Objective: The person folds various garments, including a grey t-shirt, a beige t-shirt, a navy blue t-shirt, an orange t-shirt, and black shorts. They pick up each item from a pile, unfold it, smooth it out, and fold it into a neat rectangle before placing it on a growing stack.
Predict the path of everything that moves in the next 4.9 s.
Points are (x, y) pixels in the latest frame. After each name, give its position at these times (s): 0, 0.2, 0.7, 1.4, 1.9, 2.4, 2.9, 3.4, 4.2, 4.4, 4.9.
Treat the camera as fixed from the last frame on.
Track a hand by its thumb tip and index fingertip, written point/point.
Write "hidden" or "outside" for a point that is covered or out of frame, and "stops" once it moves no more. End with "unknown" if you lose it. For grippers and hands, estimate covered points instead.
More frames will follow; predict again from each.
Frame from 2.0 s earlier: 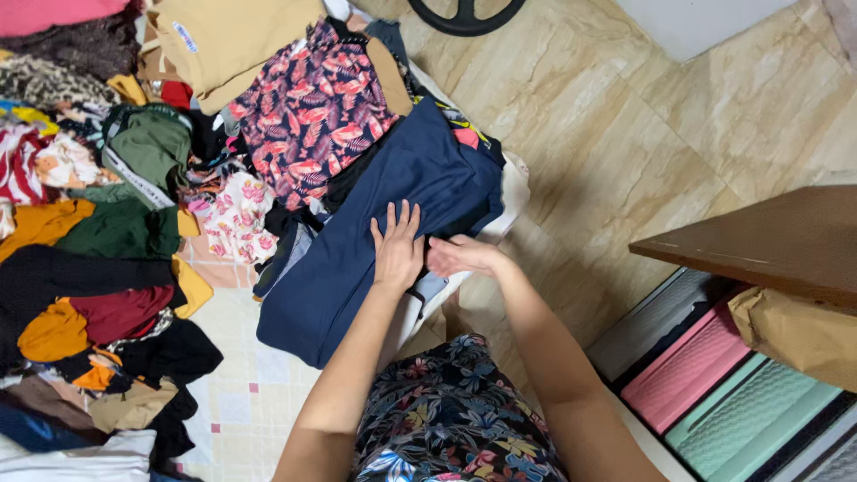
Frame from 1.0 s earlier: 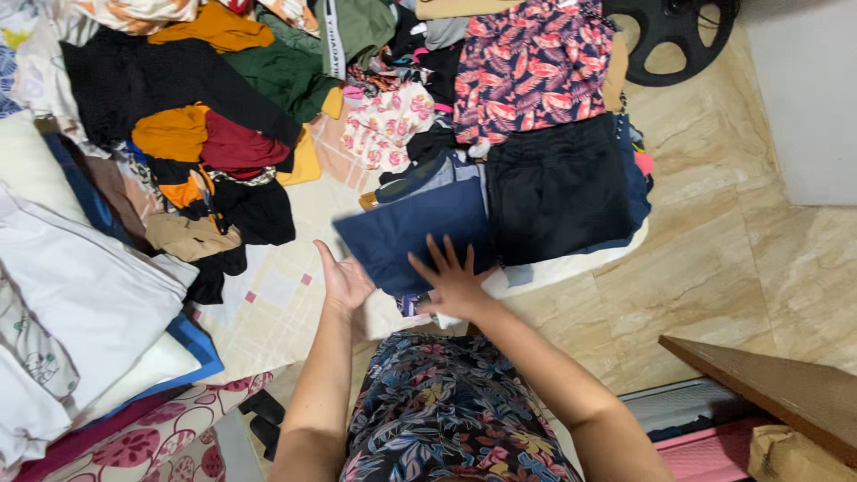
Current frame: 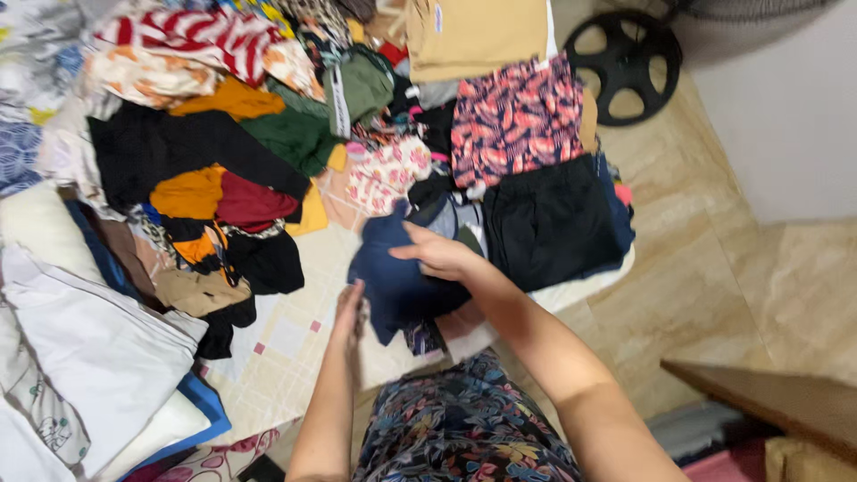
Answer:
navy blue t-shirt: (399, 274) (341, 218) (474, 58) (492, 18) stops
orange t-shirt: (188, 191) (188, 191) (188, 191) (188, 191) (188, 191) (186, 237) (191, 288) (252, 406) (202, 312) (170, 347) (282, 327)
orange and black striped top: (198, 248) (198, 248) (198, 248) (198, 248) (169, 254) (16, 307) hidden hidden outside stops
left hand: (358, 282)/(362, 286) (315, 265)/(331, 257) (324, 292)/(332, 284) (283, 361)/(285, 349) (262, 382)/(265, 373) (200, 315)/(170, 290) (152, 379)/(146, 347) outside (150, 401)/(158, 370) outside/(36, 456) outside
right hand: (393, 253)/(393, 225) (371, 197)/(357, 162) (530, 47)/(550, 24) (307, 214)/(305, 206) (234, 210)/(234, 206) (197, 330)/(190, 331) (219, 313)/(198, 291) (152, 379)/(145, 385) (223, 374)/(203, 347) (244, 394)/(230, 371) (239, 354)/(228, 333)

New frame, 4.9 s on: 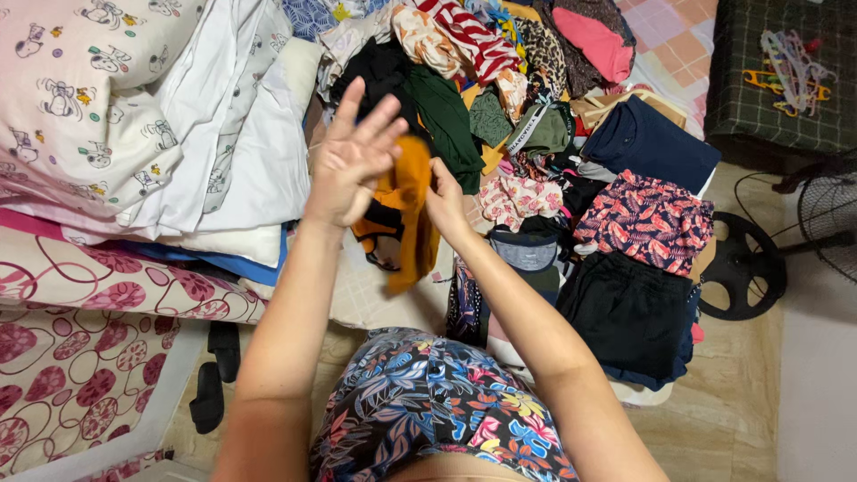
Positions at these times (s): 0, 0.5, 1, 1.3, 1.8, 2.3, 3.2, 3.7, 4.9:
orange t-shirt: (411, 208) (422, 221) (405, 218) (401, 208) (382, 192) (402, 210) (337, 202) (343, 212) (336, 204)
left hand: (394, 164)/(367, 93) (395, 210)/(395, 191) (417, 212)/(399, 223) (383, 167)/(393, 153) (373, 194)/(377, 161) (381, 184)/(381, 165) (318, 158)/(331, 139) (307, 168)/(319, 156) (210, 166)/(229, 149)
right hand: (415, 181)/(421, 164) (433, 174)/(434, 154) (401, 171)/(399, 146) (418, 220)/(429, 190) (443, 168)/(440, 171) (390, 154)/(386, 152) (400, 225)/(398, 241) (399, 224)/(394, 228) (472, 172)/(466, 169)

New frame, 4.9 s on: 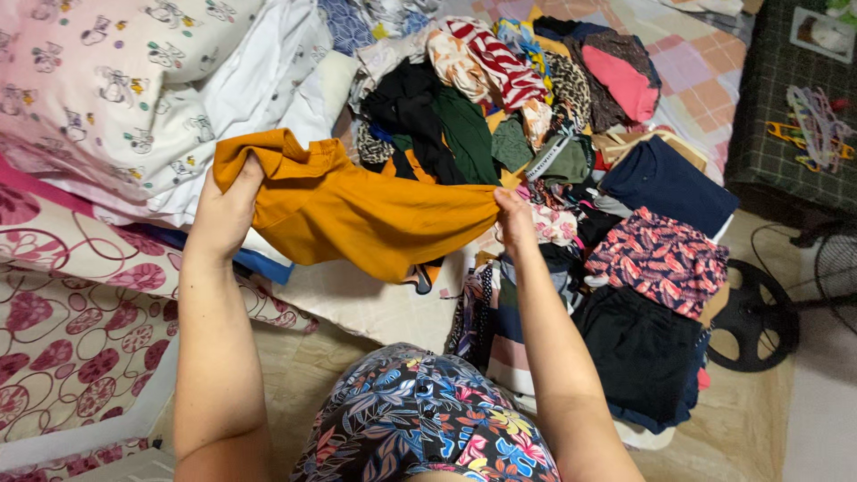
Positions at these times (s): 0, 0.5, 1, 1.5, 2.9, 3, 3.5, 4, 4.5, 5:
orange t-shirt: (364, 208) (495, 219) (540, 289) (526, 302) (668, 230) (688, 224) (584, 315) (560, 322) (543, 315) (550, 315)
left hand: (261, 158)/(280, 144) (398, 201)/(406, 188) (428, 323)/(445, 324) (419, 345)/(434, 334) (576, 60)/(577, 67) (575, 82)/(574, 92) (470, 351)/(474, 352) (471, 287)/(472, 288) (493, 239)/(492, 237) (497, 241)/(488, 242)
right hand: (498, 192)/(493, 189) (652, 249)/(643, 238) (616, 331)/(618, 325) (565, 298)/(577, 282) outside outside (673, 418)/(669, 413) (631, 366)/(647, 359) (660, 341)/(652, 337) (679, 309)/(673, 302)

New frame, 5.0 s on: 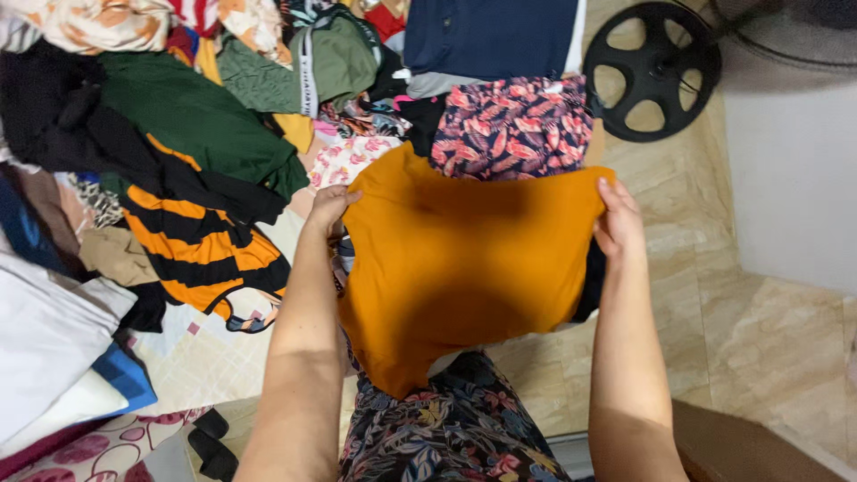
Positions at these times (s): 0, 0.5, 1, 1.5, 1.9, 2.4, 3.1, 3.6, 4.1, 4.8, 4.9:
orange t-shirt: (462, 261) (461, 279) (477, 314) (488, 303) (508, 344) (501, 271) (458, 273) (453, 270) (455, 283) (455, 288) (457, 294)
left hand: (362, 193)/(358, 193) (343, 205)/(339, 211) (321, 228)/(297, 202) (205, 231)/(149, 180) (196, 204)/(106, 162) (253, 261)/(215, 249) (349, 334)/(331, 314) (359, 224)/(342, 214) (331, 237)/(323, 219) (394, 329)/(386, 291) (390, 324)/(383, 293)
right hand: (601, 182)/(591, 171) (604, 207)/(607, 190) (666, 251)/(705, 208) (770, 244)/(828, 187) (757, 234)/(819, 172) (749, 221)/(774, 182) (582, 268)/(586, 238) (550, 210)/(553, 181) (584, 234)/(588, 224) (555, 256)/(573, 253) (556, 259)/(572, 252)

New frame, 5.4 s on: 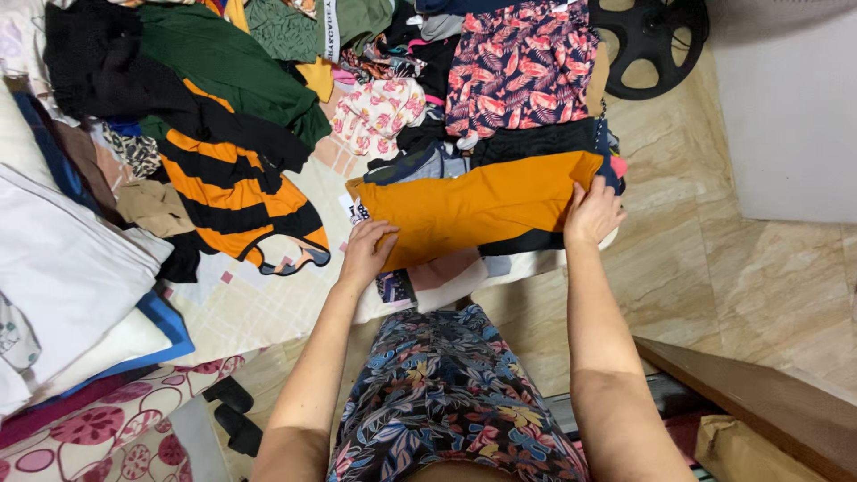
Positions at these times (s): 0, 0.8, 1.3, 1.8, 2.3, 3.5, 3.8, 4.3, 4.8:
orange t-shirt: (475, 208) (430, 223) (427, 217) (394, 222) (417, 223) (447, 240) stops
black garment with small logo: (134, 80) (134, 80) (134, 80) (134, 80) (134, 80) (82, 126) (42, 246) (173, 281) (173, 325)
left hand: (394, 240)/(393, 229) (389, 238)/(370, 214) (394, 234)/(401, 236) (338, 206)/(385, 196) (416, 255)/(405, 242) (216, 295)/(224, 280) (155, 236)/(200, 225) (280, 372)/(294, 347) (185, 377)/(165, 346)
right hand: (575, 186)/(593, 182) (469, 218)/(488, 202) (460, 215)/(461, 211) (425, 268)/(396, 254) (432, 288)/(428, 248) (235, 196)/(247, 179) (239, 331)/(251, 315) (313, 200)/(296, 204) (319, 200)/(302, 209)

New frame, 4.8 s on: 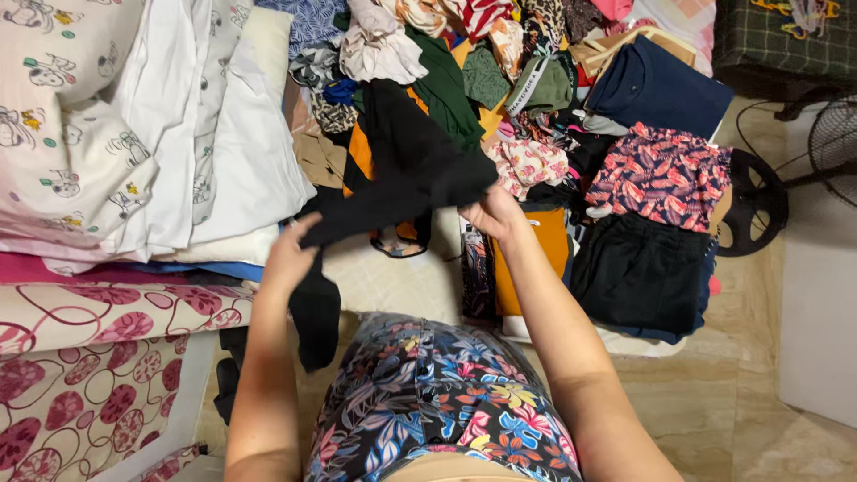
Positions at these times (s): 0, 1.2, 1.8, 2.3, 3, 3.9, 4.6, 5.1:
black garment with small logo: (402, 181) (416, 144) (379, 170) (386, 193) (402, 172) (488, 99) (405, 133) (375, 97)
left hand: (320, 250)/(321, 220) (251, 152)/(250, 110) (224, 157)/(226, 138) (303, 171)/(309, 147) (124, 101)/(114, 55) (285, 181)/(307, 159) (95, 92)/(111, 86) (29, 15)/(14, 15)
right hand: (476, 175)/(460, 176) (622, 71)/(604, 67) (649, 140)/(660, 122) (499, 174)/(503, 174) (528, 19)/(505, 16) outside (661, 29)/(651, 29) outside

